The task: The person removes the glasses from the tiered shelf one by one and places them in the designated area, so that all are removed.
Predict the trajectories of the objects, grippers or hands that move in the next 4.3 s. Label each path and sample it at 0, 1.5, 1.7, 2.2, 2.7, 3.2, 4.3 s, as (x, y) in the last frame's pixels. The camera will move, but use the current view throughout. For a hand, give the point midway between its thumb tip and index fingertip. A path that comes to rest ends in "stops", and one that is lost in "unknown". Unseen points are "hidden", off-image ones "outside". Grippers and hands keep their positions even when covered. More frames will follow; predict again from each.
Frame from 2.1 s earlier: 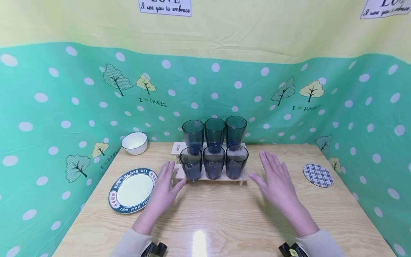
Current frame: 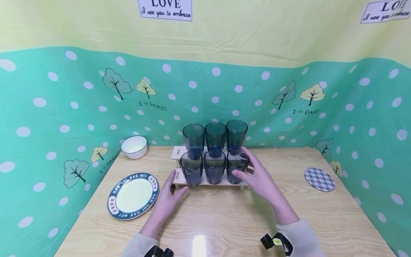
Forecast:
smoky gray glass: (237, 166) (245, 165) (250, 162) (261, 160) (264, 158) (261, 161) (259, 161)
right hand: (236, 159) (244, 156) (250, 154) (262, 150) (266, 150) (263, 153) (261, 153)

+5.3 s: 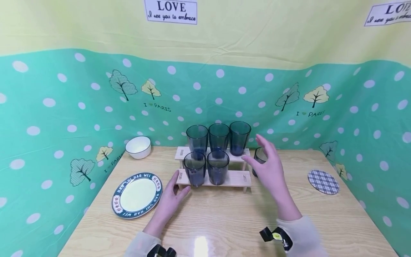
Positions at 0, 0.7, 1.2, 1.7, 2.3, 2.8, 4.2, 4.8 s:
smoky gray glass: (218, 168) (218, 168) (218, 167) (218, 168) (218, 168) (218, 168) (261, 170) (284, 171)
right hand: (249, 145) (224, 155) (216, 161) (216, 161) (215, 161) (215, 161) (261, 163) (285, 162)

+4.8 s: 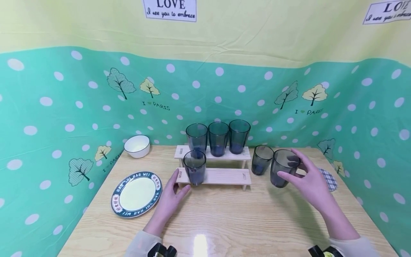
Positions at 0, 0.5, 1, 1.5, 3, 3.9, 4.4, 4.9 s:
right hand: (285, 160) (292, 157) (291, 155) (288, 154) (285, 156) (273, 147) (246, 151) (220, 157)

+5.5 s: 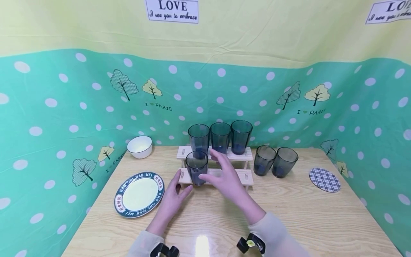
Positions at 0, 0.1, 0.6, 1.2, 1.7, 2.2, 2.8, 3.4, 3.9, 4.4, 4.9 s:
smoky gray glass: (197, 168) (197, 168) (197, 168) (197, 168) (197, 168) (199, 169) (209, 169) (234, 169) (260, 169) (286, 170) (303, 169)
right hand: (202, 163) (200, 163) (196, 164) (195, 163) (195, 163) (197, 163) (208, 163) (235, 164) (262, 162) (291, 163) (309, 161)

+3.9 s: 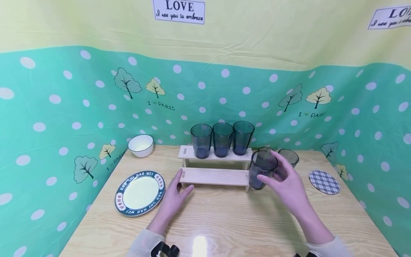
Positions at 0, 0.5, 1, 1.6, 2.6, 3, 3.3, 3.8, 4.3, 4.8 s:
smoky gray glass: (262, 170) (288, 171) (305, 170) (312, 168) (307, 166) stops
right hand: (264, 162) (293, 164) (310, 163) (319, 160) (312, 159) (311, 160) (311, 160) (316, 154) unknown

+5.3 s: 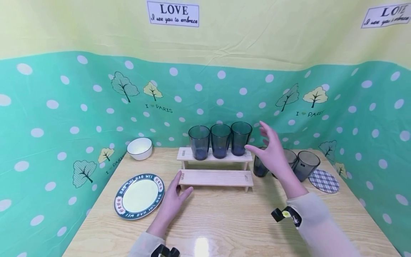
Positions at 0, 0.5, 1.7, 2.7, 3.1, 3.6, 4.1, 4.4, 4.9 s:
smoky gray glass: (240, 138) (240, 138) (240, 139) (249, 141) (255, 146) (264, 155) (270, 164) (271, 169) (270, 176)
right hand: (252, 133) (242, 129) (239, 129) (248, 132) (255, 137) (264, 145) (271, 156) (272, 160) (270, 168)

